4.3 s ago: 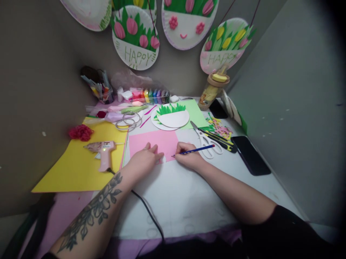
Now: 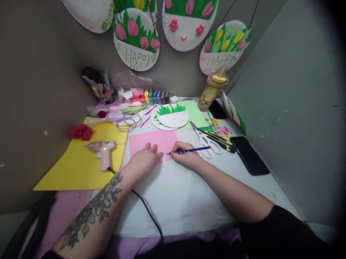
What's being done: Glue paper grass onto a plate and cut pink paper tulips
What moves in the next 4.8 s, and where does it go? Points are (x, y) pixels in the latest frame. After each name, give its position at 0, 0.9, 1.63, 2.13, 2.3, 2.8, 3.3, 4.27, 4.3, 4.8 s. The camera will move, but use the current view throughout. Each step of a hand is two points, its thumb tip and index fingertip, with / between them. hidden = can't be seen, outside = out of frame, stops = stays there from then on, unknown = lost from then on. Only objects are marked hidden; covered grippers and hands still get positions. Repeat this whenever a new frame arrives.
blue pencil: (190, 150) (193, 148) (197, 151) (201, 153) (194, 151) (194, 151) (196, 148) (197, 150) (197, 151) (202, 154)
pink paper sheet: (155, 145) (155, 145) (155, 145) (155, 145) (155, 145) (153, 143) (155, 147) (168, 132) (168, 134) (158, 132)
left hand: (152, 159)/(162, 156) (152, 159)/(162, 156) (154, 160)/(165, 158) (156, 158)/(162, 154) (155, 158)/(158, 153) (155, 157)/(154, 154) (158, 162)/(156, 154) (177, 180)/(181, 163) (177, 176)/(180, 160) (150, 139)/(157, 151)
right hand: (173, 155)/(174, 156) (176, 155)/(179, 155) (177, 154)/(180, 153) (184, 142)/(182, 143) (182, 144)/(184, 137) (178, 145)/(180, 143) (182, 143)/(187, 141) (189, 141)/(195, 141) (189, 141)/(195, 141) (185, 144)/(192, 144)

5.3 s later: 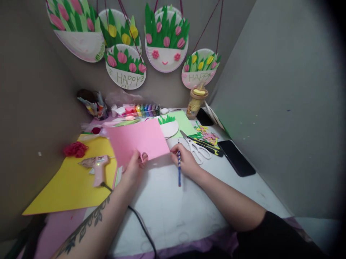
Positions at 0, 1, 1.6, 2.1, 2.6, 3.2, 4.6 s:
pink paper sheet: (138, 142) (121, 140) (102, 144) (105, 149) (112, 150) (121, 153) (120, 158)
white-handled scissors: (195, 147) (198, 140) (160, 176) (161, 173) (162, 170) (162, 170) (160, 172)
left hand: (139, 147)/(138, 158) (135, 148)/(133, 154) (121, 153)/(124, 155) (125, 149)/(132, 151) unknown
right hand: (172, 157)/(170, 153) (197, 152)/(196, 152) (164, 201)/(164, 187) (165, 195)/(166, 184) (159, 191)/(163, 181) (163, 187)/(159, 178) (161, 190)/(158, 182)

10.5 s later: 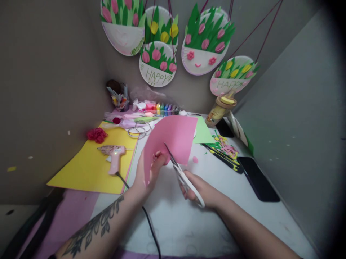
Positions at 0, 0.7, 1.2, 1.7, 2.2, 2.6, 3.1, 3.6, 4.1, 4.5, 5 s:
pink paper sheet: hidden (166, 135) (177, 153) (177, 151) (184, 158) (183, 158) (183, 158) (185, 158) (180, 159) (181, 172) (180, 192)
white-handled scissors: (183, 175) (183, 175) (183, 175) (183, 175) (182, 174) (183, 175) (183, 174) (185, 173) (186, 172) (205, 165) (182, 179)
right hand: (182, 194)/(182, 186) (184, 197)/(183, 187) (188, 197)/(185, 187) (187, 195)/(183, 186) (189, 197)/(186, 190) (191, 197)/(187, 190) (192, 197)/(188, 190) (194, 194)/(191, 188) (190, 193)/(189, 187) (201, 185)/(198, 172) (187, 202)/(184, 191)

